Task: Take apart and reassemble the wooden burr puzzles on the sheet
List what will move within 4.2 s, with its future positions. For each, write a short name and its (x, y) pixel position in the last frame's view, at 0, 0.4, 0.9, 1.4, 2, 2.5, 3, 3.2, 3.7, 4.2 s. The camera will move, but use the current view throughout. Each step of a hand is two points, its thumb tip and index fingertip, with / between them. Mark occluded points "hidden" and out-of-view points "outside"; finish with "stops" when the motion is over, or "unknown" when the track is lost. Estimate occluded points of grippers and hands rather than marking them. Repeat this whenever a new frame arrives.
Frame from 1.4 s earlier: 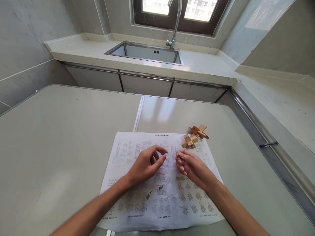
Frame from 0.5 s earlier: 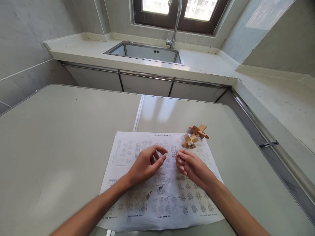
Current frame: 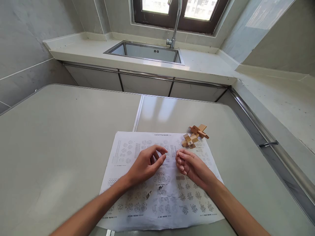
flat slotted wooden puzzle slat: (201, 133) (201, 133) (201, 133) (201, 133) (201, 133) (201, 132) (216, 130) (202, 135) (172, 168) (165, 163)
flat notched wooden puzzle slat: (199, 131) (199, 131) (199, 131) (199, 131) (199, 131) (199, 130) (219, 128) (204, 135) (171, 168) (166, 163)
flat wooden puzzle slat marked 2: (196, 131) (196, 131) (196, 131) (196, 131) (196, 131) (195, 130) (215, 127) (206, 137) (174, 165) (168, 161)
left hand: (167, 156)/(167, 155) (167, 156)/(168, 155) (167, 156)/(167, 155) (167, 156)/(167, 155) (166, 157)/(167, 156) (167, 157)/(168, 156) (167, 157)/(168, 156) (167, 155)/(167, 155) (173, 195)/(174, 155) (173, 188)/(170, 148)
right hand: (178, 153)/(178, 157) (178, 153)/(178, 157) (178, 153)/(178, 157) (191, 150)/(199, 167) (208, 136)/(211, 147) (207, 135)/(210, 140) (212, 136)/(207, 144) (199, 146)/(197, 160) (184, 171)/(191, 181) (178, 161)/(184, 173)

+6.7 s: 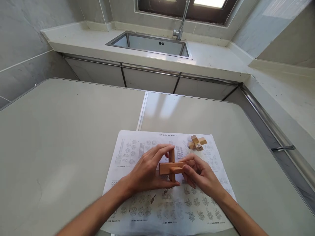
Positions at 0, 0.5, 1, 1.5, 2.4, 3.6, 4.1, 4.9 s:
flat slotted wooden puzzle slat: (170, 168) (184, 152) (174, 155) (173, 164) hidden (174, 168) stops
flat notched wooden puzzle slat: (172, 164) (167, 156) (160, 145) (168, 153) (172, 165) (175, 155) (176, 153) (172, 154)
flat wooden puzzle slat marked 2: (176, 170) (169, 158) (160, 148) (161, 154) (165, 165) (156, 150) (164, 150) (168, 169)
left hand: (180, 187)/(178, 149) (178, 177)/(168, 140) (162, 152)/(165, 140) (159, 149)/(169, 148) (165, 158)/(178, 161) (158, 143)/(166, 152) (166, 153)/(165, 153) (166, 166)/(173, 168)
right hand: (183, 164)/(181, 166) (195, 153)/(192, 155) (182, 159)/(183, 159) (176, 166)/(173, 164) (178, 170)/(177, 157) (183, 162)/(180, 154) (184, 159)/(182, 151) (182, 161)/(179, 154)

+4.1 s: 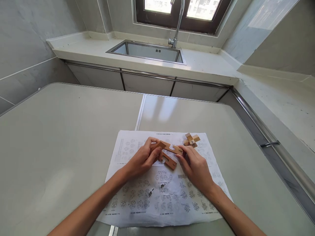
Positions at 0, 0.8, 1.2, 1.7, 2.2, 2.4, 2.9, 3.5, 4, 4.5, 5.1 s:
flat slotted wooden puzzle slat: (168, 161) (168, 161) (168, 161) (168, 161) (167, 163) (166, 164) (157, 154) (132, 141) (128, 138) stops
flat notched wooden puzzle slat: (172, 149) (168, 151) (168, 151) (168, 152) (167, 154) (166, 154) (157, 146) (129, 135) (124, 133) stops
flat wooden puzzle slat marked 2: (160, 146) (164, 163) (165, 172) (165, 173) (163, 173) (163, 173) (157, 162) (135, 147) (131, 144) stops
left hand: (162, 148)/(162, 148) (162, 160)/(169, 162) (165, 171)/(164, 170) (164, 170)/(165, 168) (160, 168)/(171, 156) (160, 170)/(168, 156) (155, 159)/(155, 151) (134, 143)/(129, 138) (143, 163)/(144, 162) (144, 169)/(143, 175) (144, 169)/(143, 175)
right hand: (179, 154)/(177, 148) (177, 157)/(175, 150) (177, 157)/(175, 151) (177, 158)/(174, 151) (176, 159)/(172, 151) (176, 160)/(171, 152) (177, 158)/(172, 150) (176, 158)/(171, 152) (185, 153)/(182, 150) (187, 146)/(188, 143) (188, 142)/(187, 140)

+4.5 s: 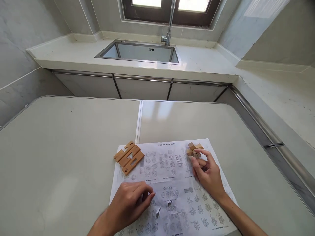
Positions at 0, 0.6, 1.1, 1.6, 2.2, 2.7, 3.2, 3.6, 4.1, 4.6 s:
notched wooden puzzle block: (195, 150) (195, 149) (195, 183) (188, 199) (183, 199) (188, 216) (188, 218) (189, 215) (193, 216) (194, 216)
notched wooden puzzle block: hidden hidden hidden hidden hidden (180, 202) (178, 201) (179, 199) (182, 196) (182, 194)
left hand: (151, 191)/(151, 198) (151, 191)/(150, 197) (159, 202)/(158, 201) (191, 212)/(192, 207) (181, 229)/(186, 184) outside/(190, 197) outside/(190, 197) outside/(186, 193) outside/(187, 193) outside/(184, 190)
right hand: (192, 158)/(193, 153) (193, 155)/(191, 151) (204, 187)/(195, 189) (191, 202)/(190, 197) (188, 206)/(177, 213) (182, 219)/(182, 229) (182, 219)/(181, 230) (181, 214)/(173, 204) (186, 207)/(179, 198) (186, 209)/(179, 196)

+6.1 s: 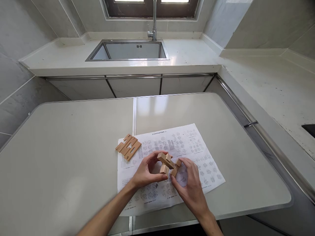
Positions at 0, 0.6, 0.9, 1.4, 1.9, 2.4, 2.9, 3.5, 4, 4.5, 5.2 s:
notched wooden puzzle block: (176, 168) (178, 164) (178, 164) (178, 164) (178, 164) (178, 164) (178, 164) (178, 164) (166, 167) (165, 168) (148, 153)
notched wooden puzzle block: (166, 161) (170, 166) (172, 172) (174, 175) (180, 174) (190, 167) (184, 174) (179, 169) (172, 169) (170, 168) (152, 152)
C-shaped wooden puzzle block: (165, 167) (169, 175) (170, 175) (171, 173) (171, 174) (169, 167) (168, 168) (169, 168) (162, 169) (161, 169) (144, 154)
left hand: (168, 180)/(168, 154) (172, 190)/(172, 160) (173, 190)/(172, 159) (175, 190)/(173, 162) (175, 187)/(173, 163) (169, 175)/(172, 158) (169, 177)/(173, 159) (169, 176)/(174, 159) (172, 178)/(171, 157) (169, 175)/(172, 158) (150, 159)/(152, 144)
right hand: (174, 174)/(178, 159) (175, 176)/(174, 170) (178, 180)/(176, 177) (181, 181)/(178, 176) (186, 181)/(185, 175) (197, 170)/(195, 169) (187, 167)/(186, 166) (176, 161)/(178, 163) (176, 165)/(171, 158) (177, 165)/(173, 158) (176, 165)/(172, 162)

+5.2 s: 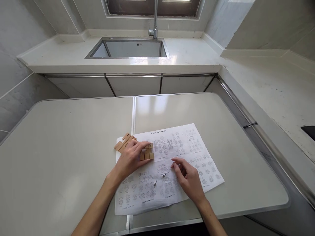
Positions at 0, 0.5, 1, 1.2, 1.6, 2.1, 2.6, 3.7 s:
left hand: (149, 158)/(151, 144) (146, 158)/(149, 142) (143, 164)/(140, 141) (124, 161)/(120, 146) (112, 162)/(108, 168) (114, 160)/(110, 165) stops
right hand: (175, 164)/(171, 162) (175, 165)/(171, 163) (180, 170)/(175, 168) (195, 177)/(189, 174) (196, 177)/(190, 174) (197, 177)/(191, 174) (200, 176)/(191, 172) (196, 174)/(190, 172)

